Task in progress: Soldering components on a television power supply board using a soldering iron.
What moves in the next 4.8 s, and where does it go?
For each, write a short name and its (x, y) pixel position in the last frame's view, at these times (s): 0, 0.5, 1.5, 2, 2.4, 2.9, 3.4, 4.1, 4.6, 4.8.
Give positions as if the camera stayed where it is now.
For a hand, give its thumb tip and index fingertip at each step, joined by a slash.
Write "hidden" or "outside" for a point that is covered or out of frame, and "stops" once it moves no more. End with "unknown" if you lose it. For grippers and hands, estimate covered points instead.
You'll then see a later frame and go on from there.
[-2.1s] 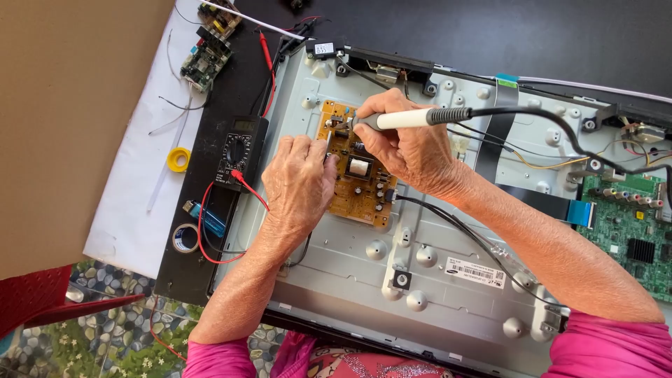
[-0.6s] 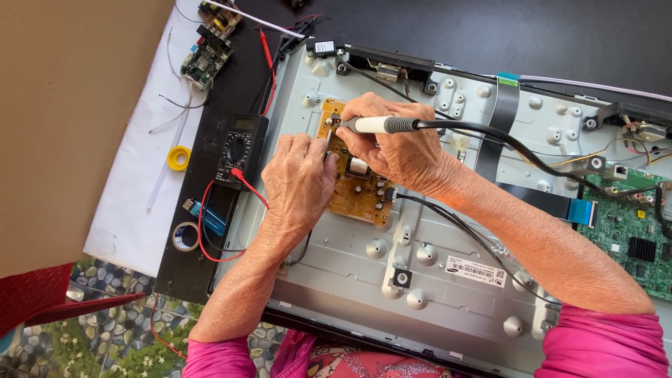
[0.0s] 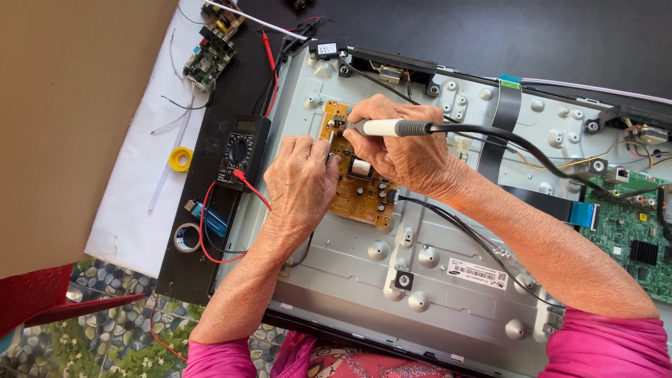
white and grey soldering iron: (381, 127) (393, 120) (374, 131) (387, 122) (401, 114) (393, 116) (378, 122) (399, 105) (413, 84) (413, 79)
right hand: (351, 126)/(353, 122) (353, 122)/(356, 115) (347, 129)/(346, 121) (352, 120)/(356, 118) (359, 114)/(361, 107) (357, 114)/(357, 108) (349, 121)/(354, 116) (361, 107)/(363, 100) (372, 92)/(377, 93) (374, 93)/(376, 93)

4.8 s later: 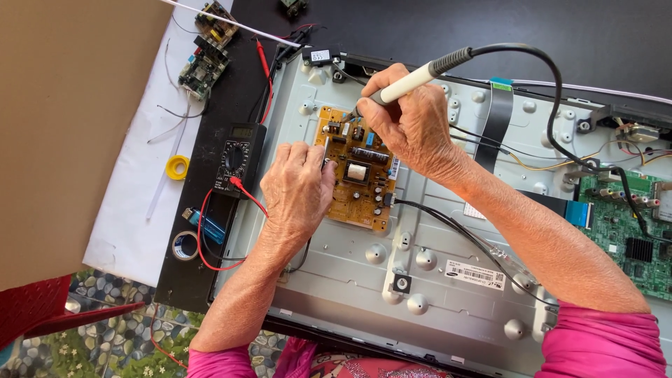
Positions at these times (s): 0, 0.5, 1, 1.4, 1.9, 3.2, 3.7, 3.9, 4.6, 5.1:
white and grey soldering iron: (405, 85) (406, 85) (475, 108) (441, 120) (438, 115) (490, 116) (501, 129) (503, 127) (485, 130) (501, 128)
right hand: (366, 99)/(369, 100) (367, 101)/(371, 100) (417, 117)/(420, 117) (390, 123)/(393, 114) (391, 115)/(392, 111) (418, 119)/(420, 115) (439, 131)/(442, 129) (444, 122)/(444, 119) (432, 130)/(433, 127) (443, 122)/(444, 120)

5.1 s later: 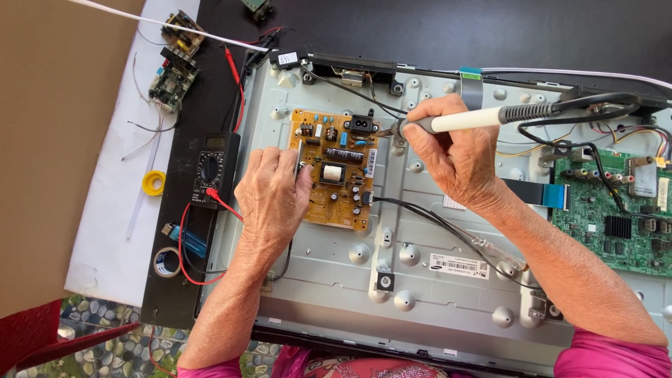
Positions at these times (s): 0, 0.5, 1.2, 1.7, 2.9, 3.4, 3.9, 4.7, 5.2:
white and grey soldering iron: (465, 120) (467, 114) (459, 117) (493, 128) (451, 180) (454, 186) (465, 182) (432, 176) (431, 180)
left hand: (307, 169)/(296, 160) (307, 169)/(296, 159) (307, 169)/(296, 159) (307, 169)/(296, 159) (309, 164)/(298, 154) (309, 165)/(299, 155) (338, 188)/(340, 188) (330, 196)/(332, 193) (329, 196)/(330, 194)
right hand: (409, 118)/(410, 117) (413, 111)/(416, 109) (407, 115)/(411, 113) (423, 129)/(421, 127) (399, 185)/(396, 175) (397, 189)/(397, 179) (402, 182)/(402, 174) (379, 181)/(379, 168) (378, 184)/(377, 172)

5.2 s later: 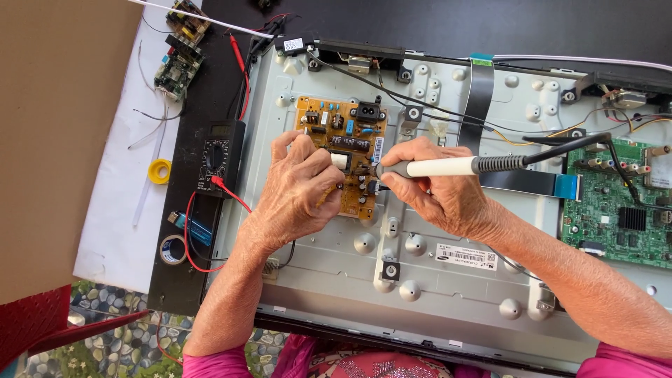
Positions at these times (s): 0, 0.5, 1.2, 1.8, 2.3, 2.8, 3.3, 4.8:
white and grey soldering iron: (440, 167) (440, 163) (421, 167) (421, 167) (423, 159) (457, 156) (444, 157) (485, 152)
right hand: (385, 171)/(385, 159) (386, 170)/(387, 157) (376, 174)/(376, 165) (378, 172)/(376, 163) (380, 166)/(378, 155) (398, 162)/(398, 156) (393, 163)/(394, 158) (416, 160)/(416, 156)

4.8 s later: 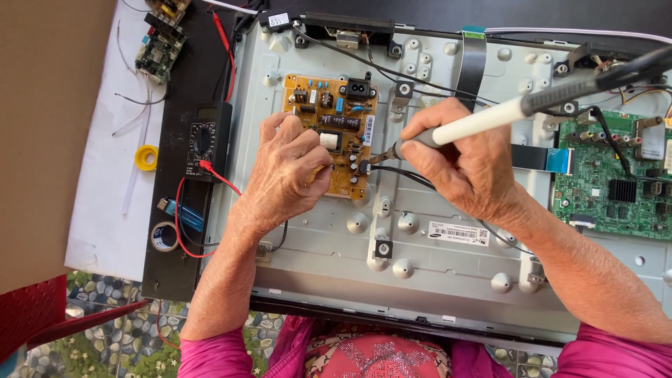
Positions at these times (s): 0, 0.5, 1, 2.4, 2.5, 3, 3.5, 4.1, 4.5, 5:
white and grey soldering iron: (476, 123) (452, 130) (448, 120) (372, 152) stops
left hand: (326, 162)/(324, 164) (323, 165)/(323, 162) (282, 153)/(279, 149) (288, 149)/(286, 140) (288, 148)/(288, 142) stops
right hand: (405, 134)/(405, 130) (394, 141)/(396, 138) (391, 142)/(391, 140) (331, 157)/(326, 147) stops

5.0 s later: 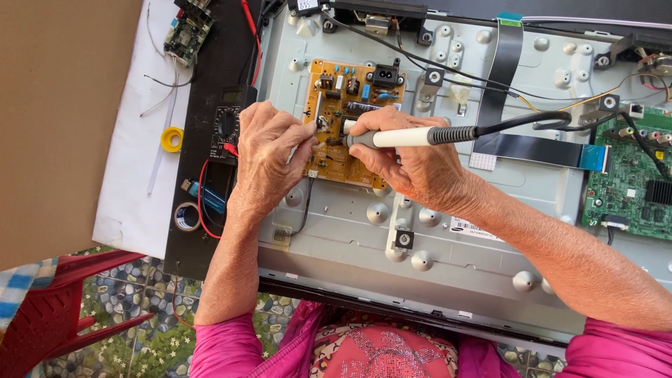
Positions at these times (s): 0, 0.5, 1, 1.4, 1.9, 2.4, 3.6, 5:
white and grey soldering iron: (401, 138) (408, 136) (405, 144) (399, 150) (395, 159) (400, 159) (394, 165) (389, 164)
left hand: (316, 132)/(313, 132) (315, 133)/(314, 130) (308, 134)/(314, 132) (306, 135)/(313, 132) (307, 134)/(314, 131) (306, 135)/(313, 132) (306, 134)/(315, 131) (288, 136)/(317, 129)
right hand: (356, 143)/(353, 130) (361, 140)/(357, 129) (356, 155)/(351, 145) (350, 162)/(349, 149) (347, 163)/(344, 152) (351, 163)/(349, 154) (346, 168)/(344, 159) (338, 166)/(334, 153)

